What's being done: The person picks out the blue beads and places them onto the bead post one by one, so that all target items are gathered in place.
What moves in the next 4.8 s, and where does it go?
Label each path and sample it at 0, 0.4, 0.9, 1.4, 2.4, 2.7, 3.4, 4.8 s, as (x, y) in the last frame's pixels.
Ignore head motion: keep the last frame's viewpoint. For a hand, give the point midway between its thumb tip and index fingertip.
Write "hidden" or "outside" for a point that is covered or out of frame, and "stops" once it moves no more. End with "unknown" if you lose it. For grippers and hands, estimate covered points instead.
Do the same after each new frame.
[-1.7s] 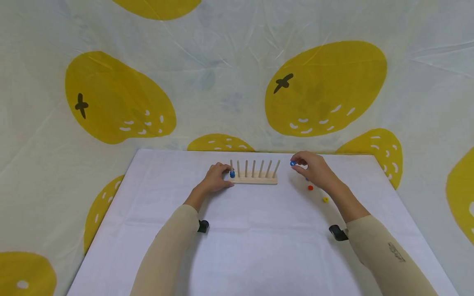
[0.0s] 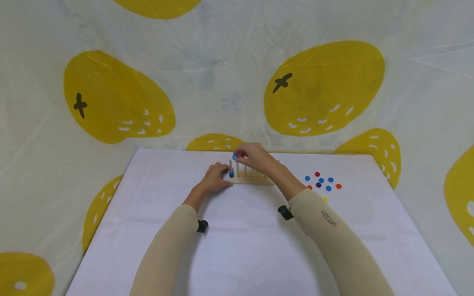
blue bead: (235, 156) (231, 159) (231, 161) (230, 161) (232, 171) stops
right hand: (239, 158) (234, 160) (235, 163) (235, 163) (239, 161) (246, 157) (278, 165) (334, 188)

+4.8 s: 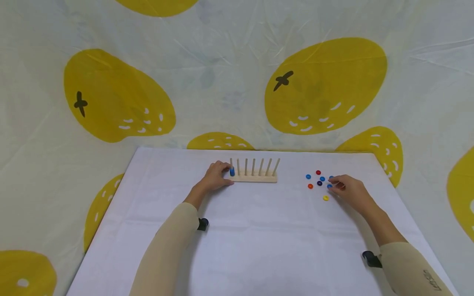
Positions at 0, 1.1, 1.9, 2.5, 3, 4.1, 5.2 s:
blue bead: (330, 186) (330, 188) (329, 183) (309, 169) (284, 159) (242, 153) (231, 159)
right hand: (335, 187) (335, 190) (334, 186) (316, 172) (289, 161) (246, 155) (236, 161)

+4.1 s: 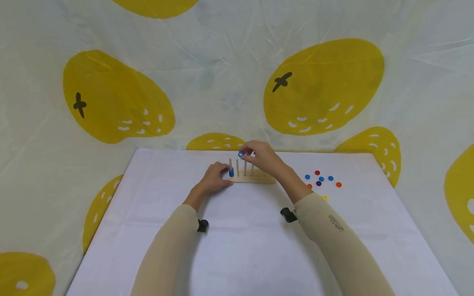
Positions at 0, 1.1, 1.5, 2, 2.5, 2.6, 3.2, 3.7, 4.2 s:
blue bead: (241, 154) (230, 159) (230, 159) (230, 160) (231, 169) stops
right hand: (245, 156) (235, 161) (235, 161) (235, 161) (237, 160) (238, 160) (258, 158) (286, 165) (307, 171)

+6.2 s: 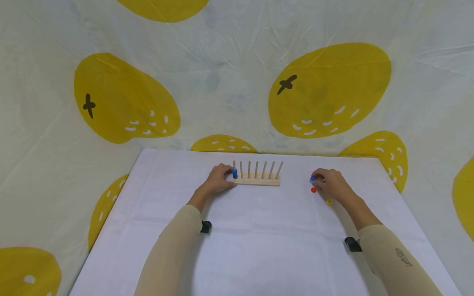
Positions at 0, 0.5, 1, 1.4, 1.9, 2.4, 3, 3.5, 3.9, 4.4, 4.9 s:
blue bead: (313, 178) (308, 168) (297, 156) (280, 151) (256, 155) (240, 157) (234, 161) (234, 162) (234, 162) (235, 169) (235, 169)
right hand: (318, 181) (313, 171) (302, 158) (285, 153) (260, 157) (244, 160) (238, 163) (238, 164) (239, 164) (241, 163) (251, 162)

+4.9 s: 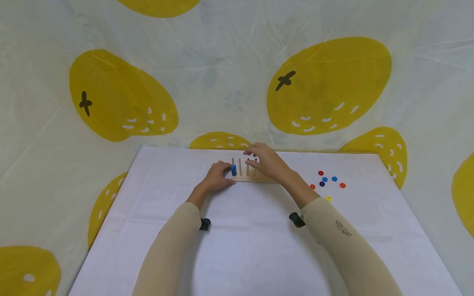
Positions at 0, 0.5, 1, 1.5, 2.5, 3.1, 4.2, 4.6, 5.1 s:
blue bead: (324, 179) (324, 179) (324, 179) (324, 179) (325, 180) (325, 182) (309, 169) (294, 164) (272, 159)
right hand: (250, 160) (273, 159) (302, 164) (327, 172) (329, 183) (331, 184) (314, 173) (298, 167) (276, 161)

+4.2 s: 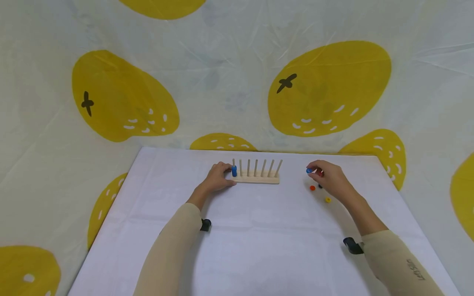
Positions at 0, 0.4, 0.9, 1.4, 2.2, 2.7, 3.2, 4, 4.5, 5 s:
blue bead: (309, 170) (294, 165) (272, 160) (251, 156) (235, 157) (234, 159) (233, 161) (234, 166) stops
right hand: (314, 173) (298, 168) (276, 162) (255, 158) (240, 159) (237, 161) (239, 162) (249, 160) (270, 163) (291, 169)

